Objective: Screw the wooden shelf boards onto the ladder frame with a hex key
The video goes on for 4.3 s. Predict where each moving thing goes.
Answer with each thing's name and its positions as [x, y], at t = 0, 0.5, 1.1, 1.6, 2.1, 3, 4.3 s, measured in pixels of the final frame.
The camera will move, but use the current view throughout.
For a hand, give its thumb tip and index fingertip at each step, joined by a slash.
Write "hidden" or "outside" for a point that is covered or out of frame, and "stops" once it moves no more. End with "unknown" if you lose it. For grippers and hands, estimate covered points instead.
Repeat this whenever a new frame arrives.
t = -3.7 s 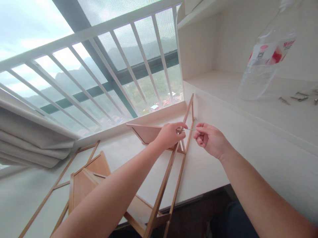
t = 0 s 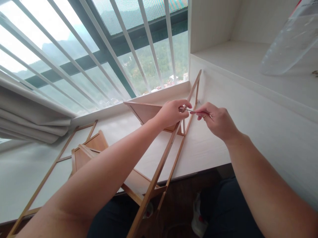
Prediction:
right hand: [199, 113]/[196, 114] [196, 111]/[199, 110] [201, 107]/[203, 107] [198, 113]/[197, 115] [198, 113]/[196, 116] [198, 109]/[199, 111] [196, 113]/[194, 114]

